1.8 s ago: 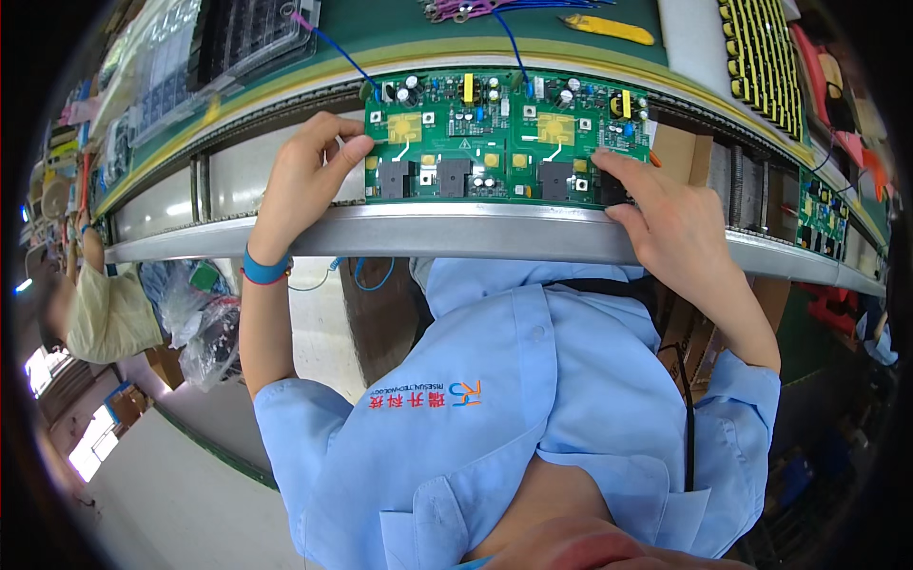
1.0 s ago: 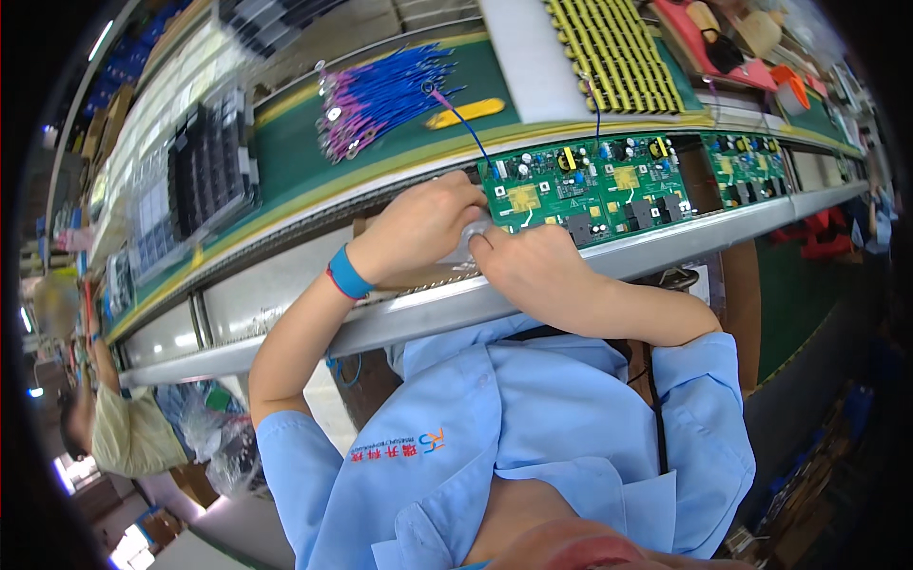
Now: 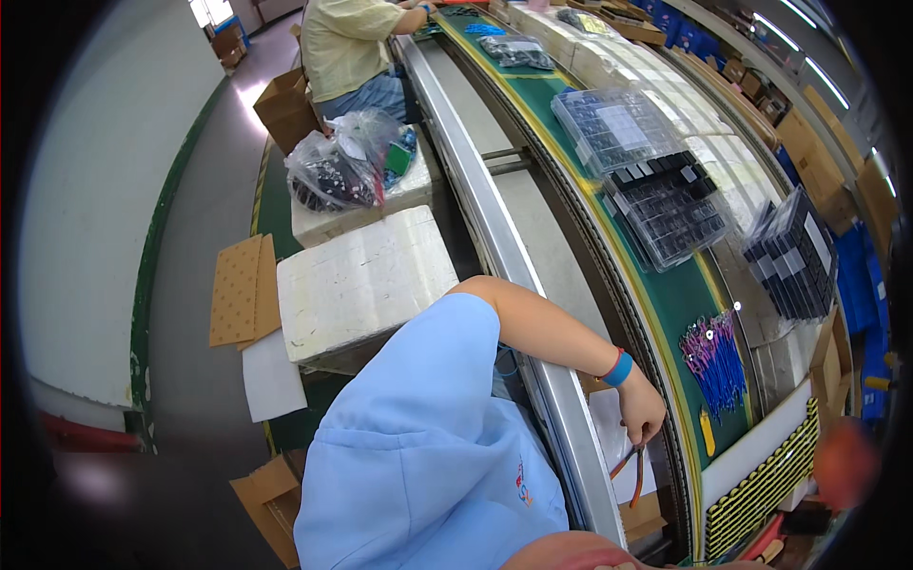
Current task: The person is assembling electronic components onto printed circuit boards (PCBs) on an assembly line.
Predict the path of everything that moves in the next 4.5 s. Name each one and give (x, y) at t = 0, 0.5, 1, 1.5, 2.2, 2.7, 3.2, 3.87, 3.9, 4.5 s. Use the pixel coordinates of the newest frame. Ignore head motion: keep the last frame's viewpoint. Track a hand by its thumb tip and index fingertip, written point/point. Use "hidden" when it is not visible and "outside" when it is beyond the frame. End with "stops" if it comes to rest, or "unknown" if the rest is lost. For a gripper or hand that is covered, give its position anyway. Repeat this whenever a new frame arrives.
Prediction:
orange-handled cutting pliers: (635, 465) (632, 466) (639, 491) (636, 478) (632, 461) stops
left hand: (632, 444)/(636, 444) (630, 443)/(633, 445) (658, 499)/(674, 489) (632, 508)/(646, 514) (606, 518)/(619, 522) (606, 519)/(631, 516) (614, 511)/(635, 509) (623, 506)/(645, 507) (623, 506)/(645, 507) (616, 508)/(627, 510)
right hand: outside/(666, 568) outside (649, 512)/(657, 496) (602, 499)/(613, 476) (590, 501)/(602, 483) (598, 499)/(609, 482) (598, 501)/(606, 487) (602, 500)/(623, 477) (603, 500)/(624, 476) (592, 492)/(615, 478)

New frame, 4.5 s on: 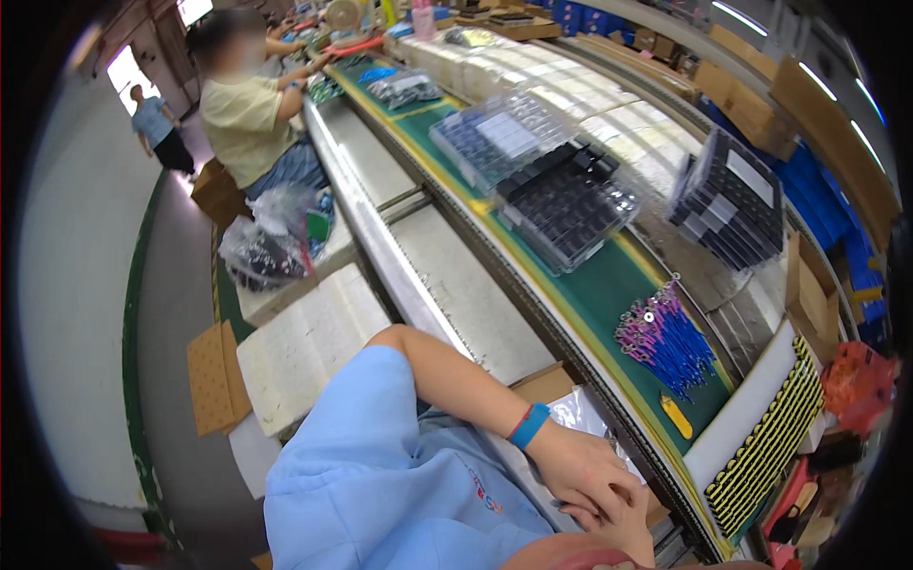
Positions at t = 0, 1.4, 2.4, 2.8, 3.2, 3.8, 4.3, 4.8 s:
green circuit board panel: (325, 90) (325, 90) (408, 185) (458, 265) (559, 400) (606, 445) (596, 444) (596, 444)
left hand: (588, 518)/(600, 517) (494, 268)/(509, 259) (369, 176)/(364, 159) (395, 234)/(404, 215) (489, 366)/(508, 357) (561, 402)/(593, 399) (578, 167)/(604, 143) (592, 170)/(606, 160)
right hand: (563, 505)/(584, 485) (650, 509)/(669, 487) (671, 511)/(693, 495) (666, 510)/(686, 493) (657, 505)/(675, 488) (692, 442)/(703, 416) (615, 208)/(624, 164) (616, 177)/(619, 148)

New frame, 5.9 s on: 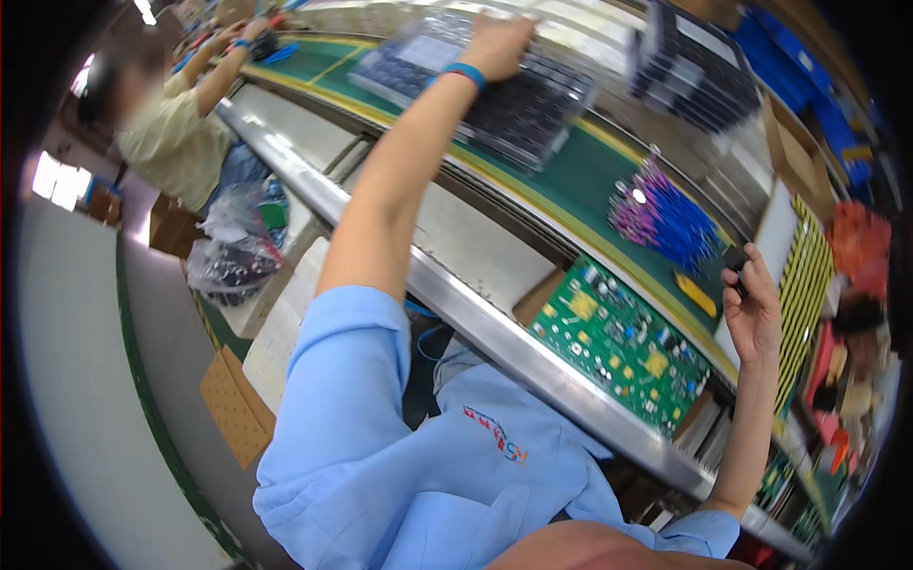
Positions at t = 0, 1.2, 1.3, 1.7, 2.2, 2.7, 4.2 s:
black cube relay: (736, 259) (641, 393) stops
black cube relay: hidden hidden hidden (683, 425) (671, 418) (665, 413) (663, 413)
black cube relay: hidden hidden hidden hidden (579, 311) (563, 317) (559, 329)
left hand: (516, 54)/(538, 21) (575, 364)/(608, 345) (577, 362)/(610, 345) (576, 361)/(615, 347) (577, 336)/(606, 287) (545, 328)/(579, 300) (648, 212)/(656, 197)
right hand: (753, 264)/(744, 241) (635, 405)/(643, 372) (639, 407)/(649, 377) (660, 431)/(677, 403) (660, 432)/(673, 398) (659, 427)/(671, 400) (710, 387)/(708, 373)

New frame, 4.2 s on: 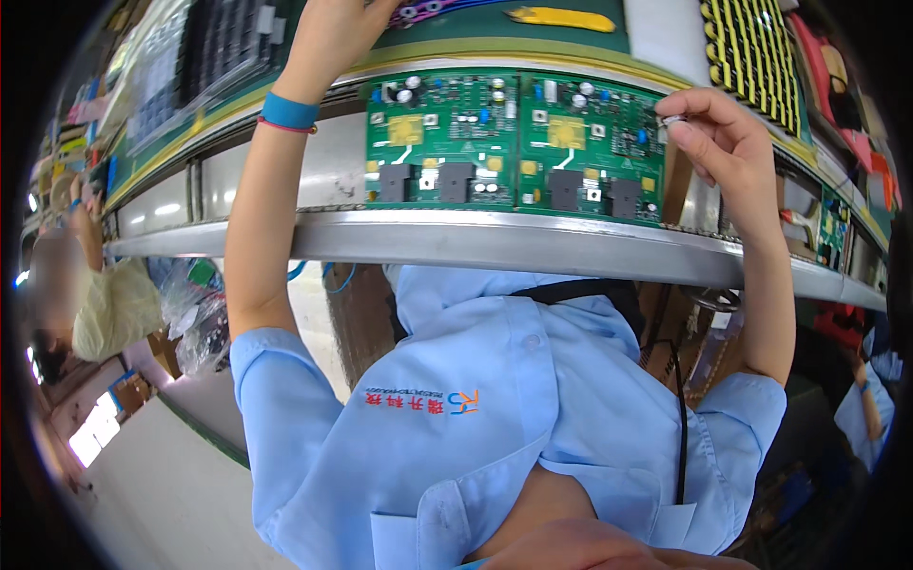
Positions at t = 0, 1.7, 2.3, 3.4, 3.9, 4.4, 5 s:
small dark red component with wire leads: (671, 121) (662, 174) (626, 162) (610, 158) stops
left hand: outside outside outside outside outside (413, 8)/outside (451, 17)/(445, 10)
right hand: (674, 131)/(659, 113) (670, 182)/(665, 169) (643, 171)/(638, 158) unknown

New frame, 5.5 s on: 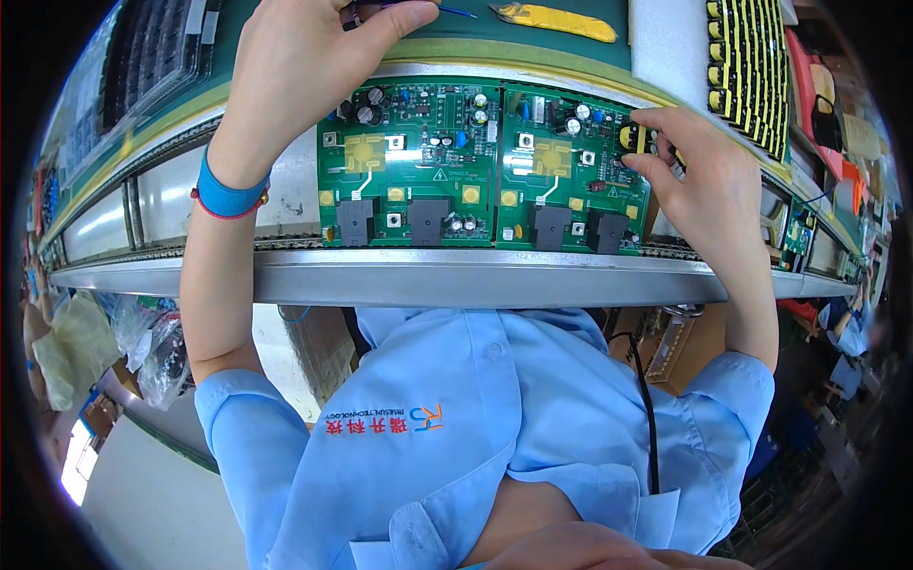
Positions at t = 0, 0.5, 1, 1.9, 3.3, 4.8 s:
yellow and black transformer: (679, 157) (697, 145) (670, 120) (675, 119) (448, 101) (419, 120)
blue wire with ring terminal: (435, 9) (461, 31) (551, 88) (544, 104) (445, 7) (445, 7)
blue wire with ring terminal: hidden (473, 53) (518, 91) (505, 111) (403, 18) (371, 101)
left hand: (416, 12)/(408, 2) (440, 48)/(436, 32) (521, 68)/(516, 67) (542, 75)/(537, 64) (307, 41)/(300, 44) (322, 83)/(321, 70)
right hand: (636, 157)/(644, 123) (650, 154)/(648, 106) (649, 148)/(631, 98) (654, 143)/(640, 107) (477, 114)/(426, 67) (430, 252)/(368, 219)

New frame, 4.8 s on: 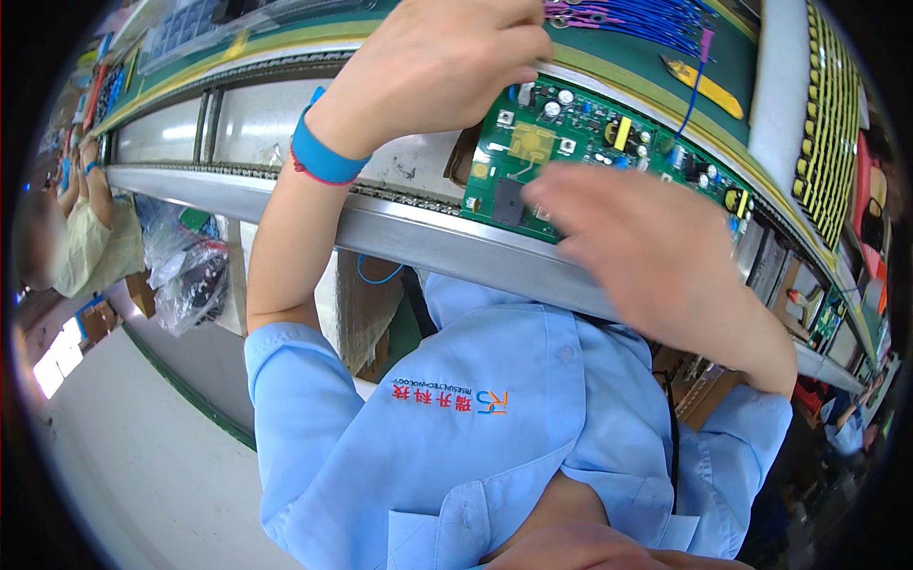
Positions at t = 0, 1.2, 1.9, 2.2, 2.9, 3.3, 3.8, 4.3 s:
green circuit board panel: (635, 178) (817, 335) (832, 342) (863, 370) stops
blue wire with ring terminal: (512, 91) (784, 189) hidden hidden hidden hidden hidden hidden
left hand: (526, 60)/(532, 49) (533, 24)/outside (534, 43)/(561, 18) (541, 50)/(564, 28) (650, 169)/(663, 157) (623, 180)/(628, 172) unknown
right hand: (586, 244)/(551, 196) (718, 287)/(721, 278) (774, 299)/(778, 287) (797, 309)/(799, 301) (826, 220)/(832, 209) (716, 180)/(731, 178) (721, 201)/(738, 209) (731, 205)/(748, 210)

